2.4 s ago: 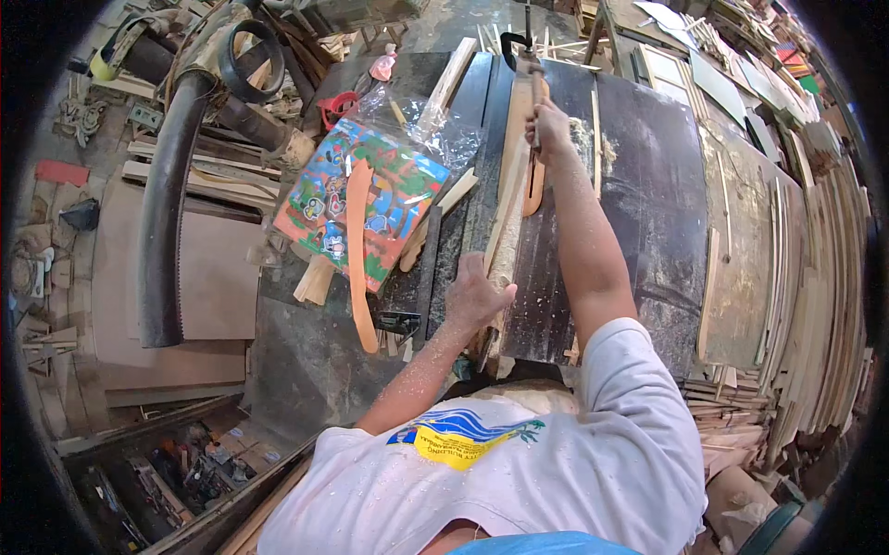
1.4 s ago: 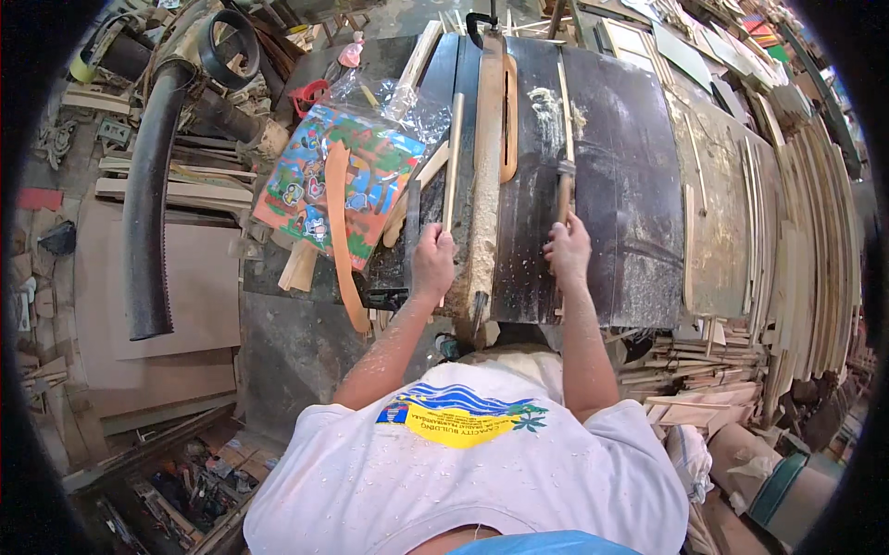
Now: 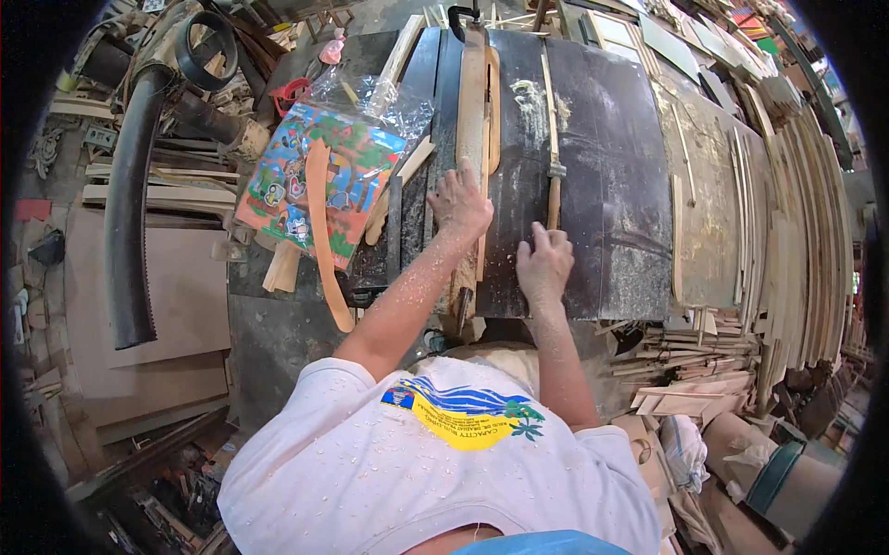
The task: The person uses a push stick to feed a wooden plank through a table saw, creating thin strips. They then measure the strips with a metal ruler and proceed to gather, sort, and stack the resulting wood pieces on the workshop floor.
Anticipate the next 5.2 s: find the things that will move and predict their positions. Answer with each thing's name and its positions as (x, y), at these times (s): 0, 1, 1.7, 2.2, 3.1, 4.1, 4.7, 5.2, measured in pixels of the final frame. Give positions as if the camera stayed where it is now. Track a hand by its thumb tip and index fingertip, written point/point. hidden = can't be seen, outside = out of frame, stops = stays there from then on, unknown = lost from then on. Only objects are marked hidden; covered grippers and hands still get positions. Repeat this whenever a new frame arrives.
wooden-handled hammer: (554, 208) (519, 114) (504, 62) (486, 205) (468, 316) (576, 275) stops
left hand: (483, 201)/(460, 160) (481, 207)/(462, 160) (481, 209)/(463, 161) (443, 248)/(453, 207) (447, 257)/(452, 209) (479, 246)/(463, 200) (478, 245)/(464, 195) (481, 236)/(464, 195)
right hand: (527, 246)/(540, 224) (519, 118)/(514, 109) (502, 65)/(498, 61) (499, 256)/(499, 217) (478, 356)/(476, 321) unknown

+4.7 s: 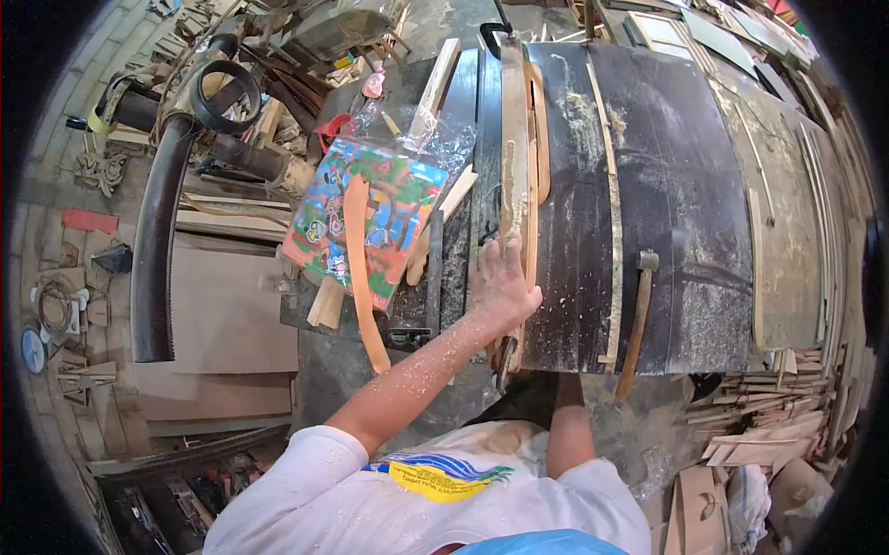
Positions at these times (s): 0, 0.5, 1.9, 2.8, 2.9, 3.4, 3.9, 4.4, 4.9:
wooden-handled hammer: (639, 321) (639, 321) (639, 321) (641, 312) (639, 310) (555, 240) (550, 229) (563, 142) (543, 83)
thin pale wooden strip: (532, 208) (535, 206) (536, 204) (538, 199) (537, 200) (540, 196) (539, 195) (536, 184) (536, 184)
left hand: (531, 286)/(512, 230) (534, 276)/(512, 230) (536, 289)/(537, 257) (532, 276)/(535, 225) (532, 274)/(537, 231) (533, 274)/(537, 249) (532, 279)/(538, 243) (508, 324)/(498, 261) (501, 355)/(500, 271)

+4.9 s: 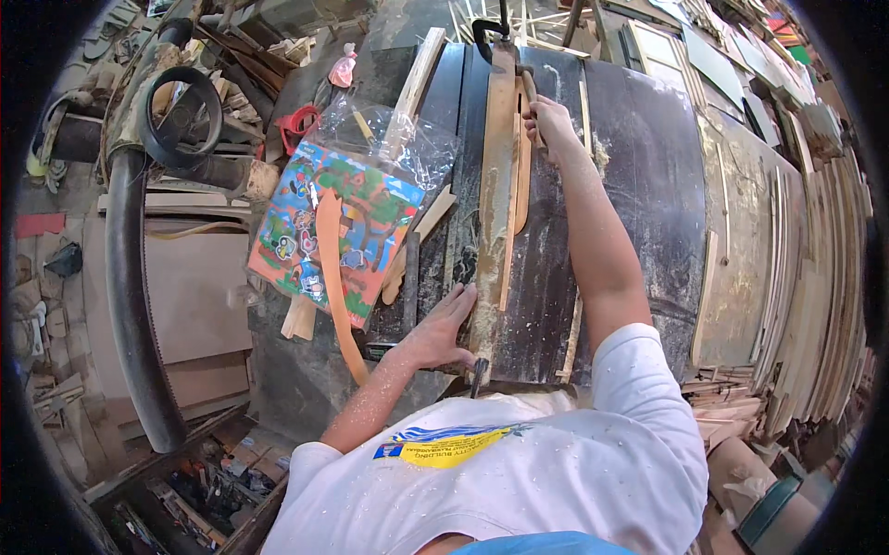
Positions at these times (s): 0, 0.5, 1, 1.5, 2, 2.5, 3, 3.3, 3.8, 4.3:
wooden-handled hammer: (533, 100) (532, 93) (533, 91) (566, 164) (578, 238) (562, 223) (528, 79) (536, 79) (538, 83) (559, 111)
left hand: (470, 365)/(471, 289) (469, 366)/(470, 290) (469, 365)/(470, 291) (471, 361)/(471, 287) (472, 356)/(470, 281) (462, 364)/(469, 299) stops
right hand: (533, 108)/(528, 108) (529, 97)/(526, 96) (535, 95)/(527, 90) (560, 172)/(556, 172) (571, 258)/(577, 242) (559, 231)/(560, 203) (524, 83)/(525, 82) (525, 80)/(528, 80) (533, 84)/(533, 82) (553, 120)/(549, 115)

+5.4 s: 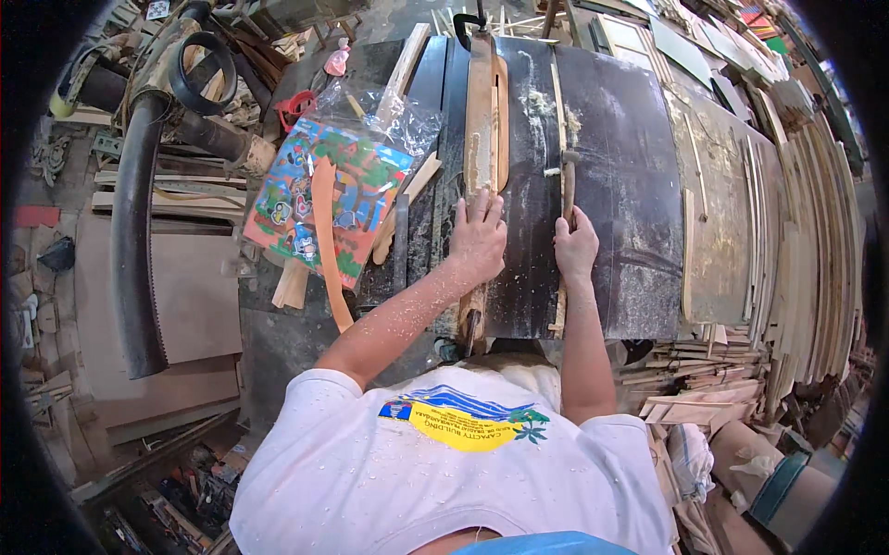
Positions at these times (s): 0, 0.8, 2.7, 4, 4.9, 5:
left hand: (494, 251)/(494, 226) (505, 172)/(491, 132) (495, 193)/(489, 156) (495, 247)/(497, 219) (498, 229)/(496, 208) (499, 234)/(497, 211)
right hand: (561, 220)/(571, 210) (518, 290)/(514, 283) (519, 298)/(519, 289) (548, 339)/(544, 339) (560, 248)/(577, 240) (564, 248)/(578, 237)

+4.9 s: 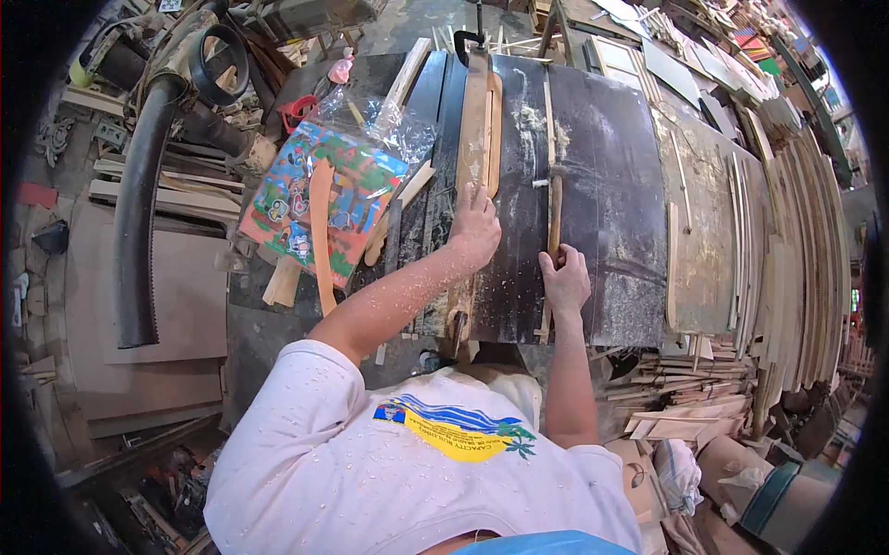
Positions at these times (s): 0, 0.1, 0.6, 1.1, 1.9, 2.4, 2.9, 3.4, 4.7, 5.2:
wooden-handled hammer: (556, 214) (556, 214) (545, 347) (485, 368) (470, 192) (449, 80) (451, 76) (452, 76) (588, 221) (586, 233)
left hand: (487, 237)/(486, 217) (487, 242)/(486, 220) (483, 236)/(486, 218) (485, 237)/(487, 212) (475, 296)/(446, 242) (476, 305)/(445, 248) (478, 310)/(448, 252) (475, 309)/(448, 251) (473, 309)/(455, 251) (457, 357)/(467, 315)
right hand: (547, 257)/(563, 250) (550, 257)/(565, 247) (537, 373)/(531, 366) (486, 401)/(481, 390) (473, 244)/(475, 221) (439, 93)/(442, 92) (442, 85)/(442, 86) (441, 87)/(444, 87) (585, 252)/(593, 244) (471, 327)/(466, 323)

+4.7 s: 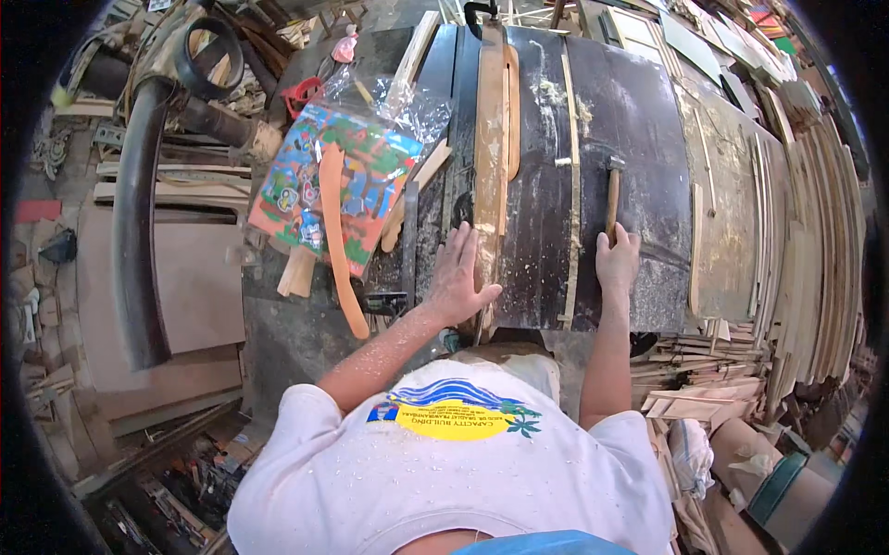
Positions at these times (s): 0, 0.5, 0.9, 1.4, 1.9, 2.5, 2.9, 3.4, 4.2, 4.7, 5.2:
thin pale wooden strip: (504, 150) (504, 150) (504, 150) (504, 150) (504, 150) (504, 150) (504, 150) (504, 150) (504, 150) (500, 155) (506, 197)
left hand: (495, 293)/(475, 235) (479, 342)/(489, 300) (480, 340)/(489, 299) (480, 341)/(489, 300) (476, 343)/(489, 302) (476, 344)/(490, 304) (479, 350)/(490, 307) (486, 91)/(478, 78) (494, 21)/(476, 10) (486, 117)/(471, 93) (452, 263)/(449, 250)
right hand: (609, 234)/(618, 226) (492, 308)/(486, 304) (475, 289)/(470, 285) (468, 286)/(462, 281) (455, 286)/(450, 281) (456, 295)/(450, 290) (474, 327)/(472, 326) (562, 41)/(560, 26) outside (505, 173)/(509, 169) (507, 213)/(507, 211)

